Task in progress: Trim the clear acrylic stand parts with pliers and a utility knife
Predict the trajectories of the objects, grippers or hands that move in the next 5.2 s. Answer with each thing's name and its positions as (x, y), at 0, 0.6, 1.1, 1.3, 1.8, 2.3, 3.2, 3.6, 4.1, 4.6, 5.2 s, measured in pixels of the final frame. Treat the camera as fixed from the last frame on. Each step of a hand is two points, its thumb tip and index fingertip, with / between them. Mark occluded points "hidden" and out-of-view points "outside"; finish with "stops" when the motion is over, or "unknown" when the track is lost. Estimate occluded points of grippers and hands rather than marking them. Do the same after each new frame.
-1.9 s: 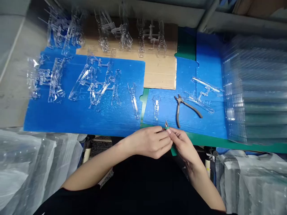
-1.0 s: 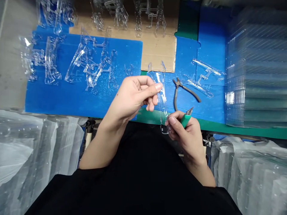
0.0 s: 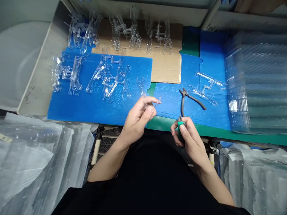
green utility knife: (180, 125) (171, 133) (171, 134) (172, 134) (178, 129) (168, 140) (174, 131) (181, 133) (188, 129) (180, 131) (169, 139)
clear acrylic stand arm: (150, 103) (147, 123) (147, 123) (148, 124) (157, 134) (160, 137) (161, 140) (146, 123) (152, 116) (146, 122) (148, 126)
left hand: (154, 109)/(158, 104) (155, 130)/(157, 127) (157, 130)/(158, 129) (157, 131)/(159, 130) (158, 137)/(159, 142) (158, 139)/(158, 144) (160, 139)/(162, 147) (132, 118)/(144, 124) (160, 134)/(159, 123) (157, 129)/(158, 128) (158, 133)/(159, 132)
right hand: (180, 124)/(176, 127) (172, 138)/(162, 122) (174, 139)/(163, 122) (175, 140)/(163, 124) (175, 135)/(172, 126) (171, 146)/(162, 128) (174, 141)/(169, 123) (163, 136)/(167, 126) (169, 128)/(171, 130) (178, 133)/(172, 134) (169, 144)/(159, 122)

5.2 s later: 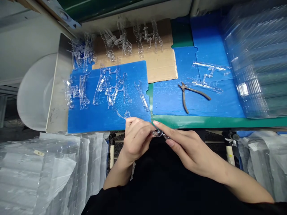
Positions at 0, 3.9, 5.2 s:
green utility knife: (166, 136) (255, 142) (166, 129)
clear acrylic stand arm: (143, 127) (245, 144) hidden
clear acrylic stand arm: (142, 96) (145, 100) (137, 124)
left hand: (155, 132)/(156, 131) (146, 98)/(141, 100) (152, 129)/(155, 127)
right hand: (168, 141)/(153, 121) (254, 142)/(248, 140) (168, 133)/(154, 119)

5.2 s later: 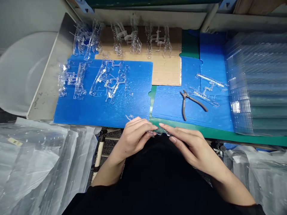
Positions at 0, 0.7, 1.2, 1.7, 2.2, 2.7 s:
green utility knife: (170, 134) (172, 136) (171, 137) (182, 125) (172, 138) (171, 141)
clear acrylic stand arm: (146, 127) (148, 128) (148, 130) (153, 132) (159, 136) (161, 138)
left hand: (154, 133)/(158, 131) (156, 133)/(160, 131) (156, 136)/(159, 135) (157, 138)/(161, 135) (156, 138)/(158, 141) (157, 140)/(158, 142)
right hand: (170, 139)/(159, 123) (174, 141)/(163, 122) (174, 143)/(161, 127) (176, 127)/(176, 113) (175, 143)/(167, 131) (174, 148)/(164, 134)

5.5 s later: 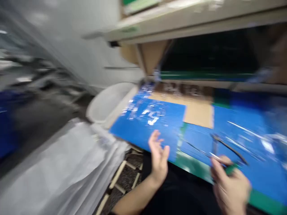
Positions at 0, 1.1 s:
green utility knife: (230, 169) (224, 173)
clear acrylic stand arm: (200, 150) (192, 157)
left hand: (166, 146)/(157, 133) (196, 163)/(197, 163)
right hand: (209, 156)/(212, 158) (223, 174)/(215, 170)

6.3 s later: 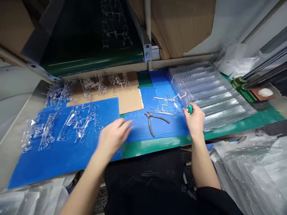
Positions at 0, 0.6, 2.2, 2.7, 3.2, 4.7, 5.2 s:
green utility knife: (190, 109) (196, 99) (163, 102) (183, 113) stops
gray cutting pliers: (153, 121) (153, 121) (153, 121) (153, 121) (157, 134) (131, 155) (134, 153)
clear acrylic pair on sprue: (164, 105) (164, 105) (139, 99) stops
clear acrylic pair on sprue: (182, 98) (181, 98) (163, 92) stops
clear acrylic pair on sprue: (116, 37) (116, 37) (116, 37) (118, 79) (120, 121) (134, 138) (138, 136)
right hand: (184, 108)/(187, 104) (192, 101)/(194, 100) (163, 104)/(164, 102) (161, 119)/(166, 108) (149, 144)/(150, 143) (123, 164)/(126, 165) (128, 161)/(130, 163)

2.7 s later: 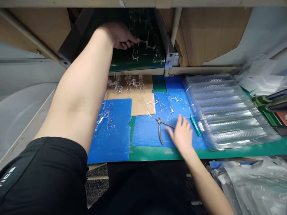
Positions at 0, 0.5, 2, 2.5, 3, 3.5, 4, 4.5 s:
gray cutting pliers: (163, 127) (167, 143) (138, 160) (141, 158) (151, 159) (155, 167) (150, 161) (148, 161)
clear acrylic pair on sprue: (137, 83) (132, 125) (143, 142) (147, 142) (155, 135) (154, 136) (148, 141) (146, 143)
right hand: (172, 128)/(179, 117) (158, 153)/(159, 152) (131, 169)/(133, 170) (136, 167)/(138, 169) (149, 168)/(152, 169) (155, 178)/(156, 179) (147, 169)/(148, 170) (144, 169)/(146, 171)

